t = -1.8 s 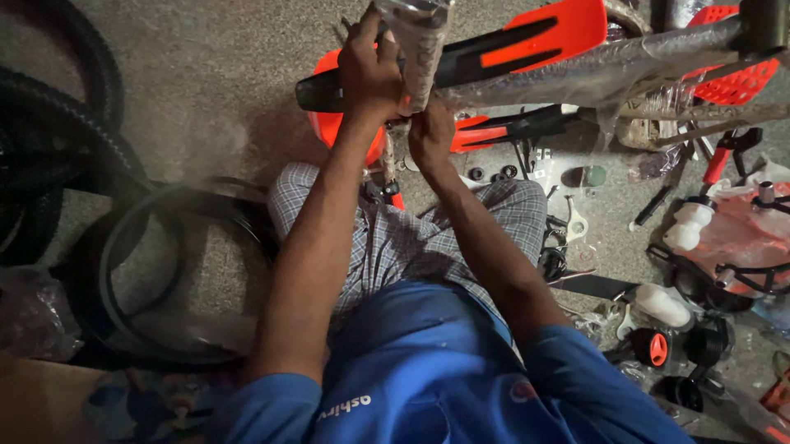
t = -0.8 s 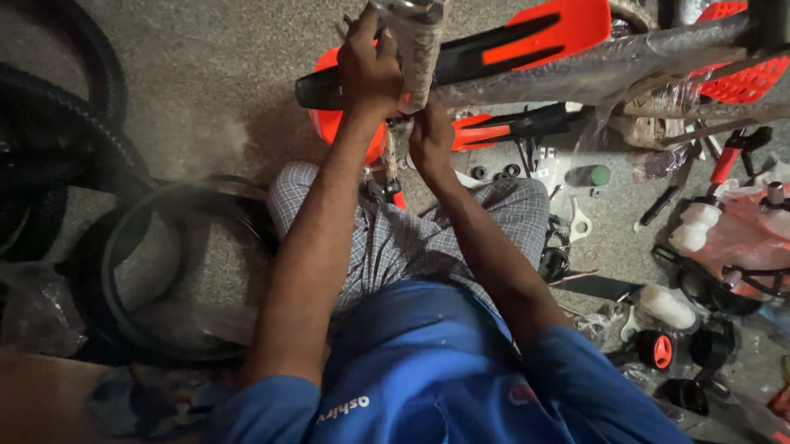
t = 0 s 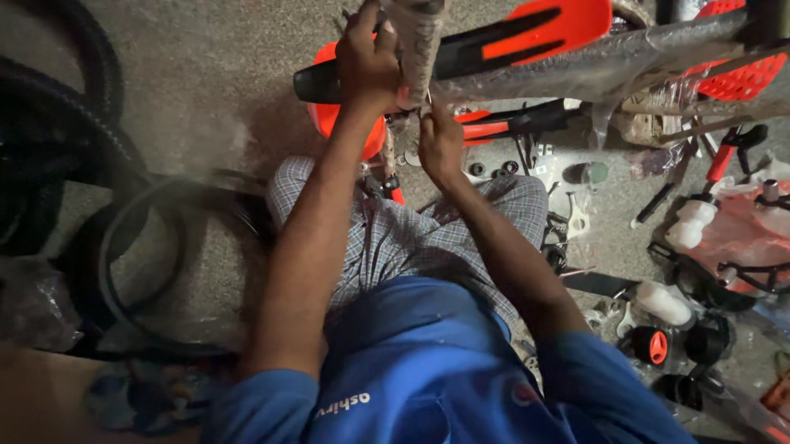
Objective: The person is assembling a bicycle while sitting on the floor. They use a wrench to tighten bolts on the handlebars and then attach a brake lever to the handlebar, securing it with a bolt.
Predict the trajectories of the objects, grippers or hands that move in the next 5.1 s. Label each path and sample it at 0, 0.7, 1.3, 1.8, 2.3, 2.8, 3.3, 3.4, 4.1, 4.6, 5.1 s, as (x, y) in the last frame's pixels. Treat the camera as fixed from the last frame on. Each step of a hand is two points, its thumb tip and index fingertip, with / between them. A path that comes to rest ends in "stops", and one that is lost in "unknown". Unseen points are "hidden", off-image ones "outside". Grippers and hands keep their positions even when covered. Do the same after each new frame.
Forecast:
right hand: (428, 117)/(427, 90) (420, 104)/(415, 85) (427, 110)/(426, 97) (422, 104)/(420, 89) (427, 103)/(427, 87) (425, 103)/(424, 90) (423, 107)/(417, 91) (423, 110)/(416, 102) (423, 100)/(423, 78) (422, 101)/(422, 83) (421, 101)/(418, 91)

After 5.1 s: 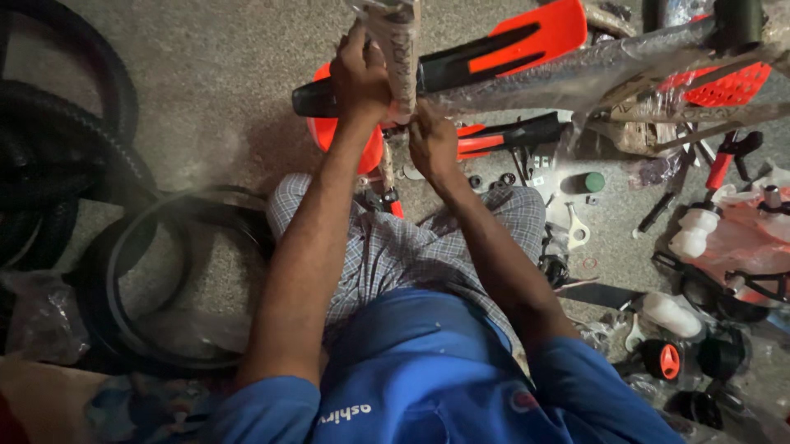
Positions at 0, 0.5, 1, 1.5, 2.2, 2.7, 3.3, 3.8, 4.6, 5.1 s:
small silver wrench: (417, 106) hidden hidden hidden (416, 117) hidden hidden (415, 133) (403, 207) (403, 207)
left hand: (374, 45)/(371, 20) (374, 48)/(369, 21) (372, 48)/(371, 23) (374, 45)/(369, 18) (376, 46)/(367, 18) (375, 49)/(369, 20) (374, 48)/(366, 21) (372, 49)/(368, 25) (326, 59)/(315, 40) (374, 95)/(367, 80)
right hand: (416, 118)/(413, 108) (419, 122)/(411, 113) (417, 117)/(416, 106) (411, 119)/(407, 104) (419, 127)/(409, 111) (416, 121)/(414, 102) (411, 131)/(406, 116) (420, 153)/(422, 146) (430, 159)/(425, 149) (426, 90)/(435, 98)

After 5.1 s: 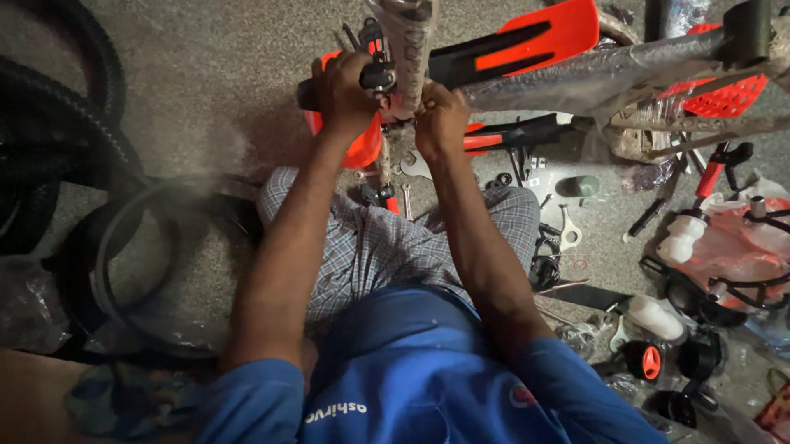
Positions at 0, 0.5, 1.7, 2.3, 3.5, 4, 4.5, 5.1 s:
wrapped bicycle frame: (599, 74) (602, 80) (586, 81) (545, 44) (360, 43) (353, 39) stops
orange and black front mudguard: (469, 62) (472, 61) (462, 59) (386, 48) hidden hidden outside outside
orange and black rear mudguard: (505, 136) (505, 136) (505, 136) (505, 136) (505, 136) (419, 182) (434, 154) (498, 140)
left hand: (382, 85)/(375, 69) (379, 97)/(374, 71) (342, 68)/(332, 48) (293, 17)/(291, 28) unknown
right hand: (433, 84)/(442, 93) (426, 89)/(436, 87) (535, 121)/(543, 108) (582, 63)/(576, 54) (396, 78)/(411, 59) (392, 224)/(393, 219) (441, 157)/(440, 148) (454, 170)/(444, 171)

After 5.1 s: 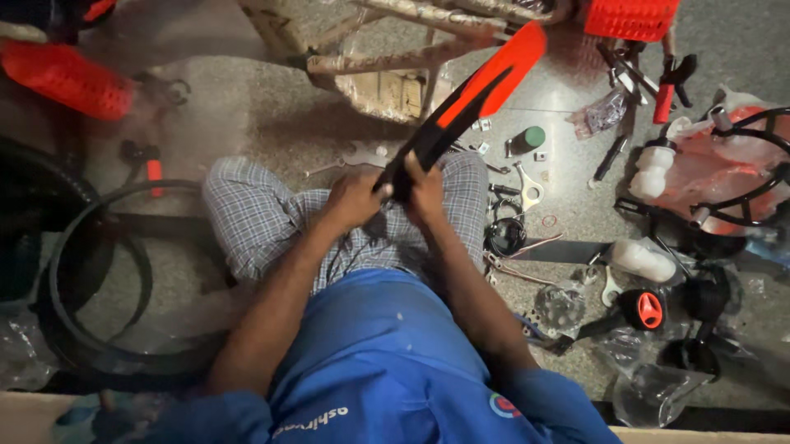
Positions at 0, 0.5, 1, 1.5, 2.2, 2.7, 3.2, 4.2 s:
wrapped bicycle frame: (278, 25) (292, 38) (290, 36) (306, 52) (330, 62) (296, 59) (313, 56) (290, 50)
orange and black rear mudguard: (454, 113) (388, 122) (394, 163) (336, 243) stops
left hand: (389, 193)/(384, 180) (363, 93)/(373, 80) (366, 75)/(363, 69) (364, 108)/(367, 97) (112, 234)/(78, 224) (359, 89)/(360, 69) (370, 93)/(367, 93) (344, 95)/(341, 72)
right hand: (415, 151)/(407, 153) (416, 166)/(418, 155) (408, 163)/(414, 156) (401, 83)/(398, 73) (387, 85)/(391, 76) (382, 75)/(386, 78) (387, 82)/(389, 83) (345, 63)/(355, 57)

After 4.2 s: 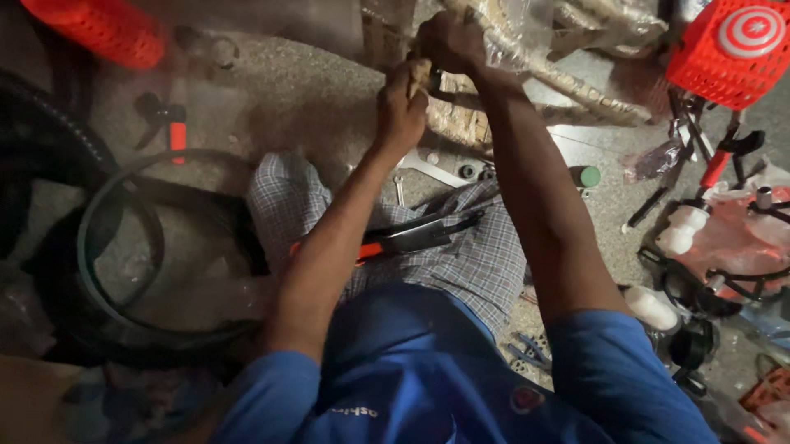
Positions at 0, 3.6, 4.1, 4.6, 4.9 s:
wrapped bicycle frame: (377, 31) (376, 13) (356, 5) (365, 3) (364, 14)
left hand: (420, 88)/(422, 63) (436, 2)/outside (419, 8)/outside outside outside
right hand: (414, 49)/(423, 44) (457, 146)/(450, 139) outside outside outside

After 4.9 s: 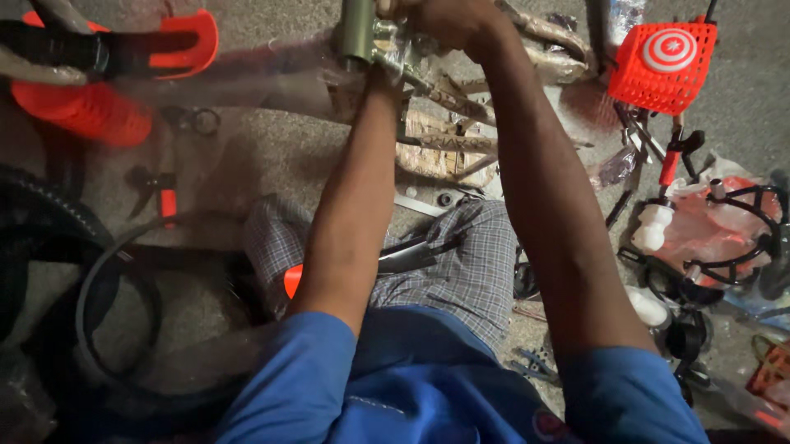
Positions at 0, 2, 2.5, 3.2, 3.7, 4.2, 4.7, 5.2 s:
wrapped bicycle frame: (346, 86) (334, 87) (325, 90) (334, 57) (363, 76) (362, 94) (357, 103) (357, 103)
orange and black front mudguard: (136, 52) (113, 70) (156, 87) (167, 48) (216, 68) hidden hidden hidden
orange and black rear mudguard: (386, 258) (386, 258) (386, 258) (386, 258) (386, 258) (386, 258) (377, 269) (418, 212)
clear plastic wrap piece: (395, 52) (422, 110) (412, 108) (398, 104) (440, 272) hidden hidden hidden
left hand: (405, 39)/(398, 26) (454, 144)/(457, 133) (382, 68)/(392, 66) (451, 38)/(448, 36) (477, 57)/(468, 38) (439, 99)/(432, 94) (393, 247)/(388, 240) (425, 211)/(410, 175)
right hand: (403, 10)/(399, 18) (308, 251)/(295, 218) (445, 93)/(444, 69) (424, 99)/(426, 79) (454, 272)/(454, 264) (783, 329)/outside (467, 218)/(480, 191) (405, 221)/(400, 212)

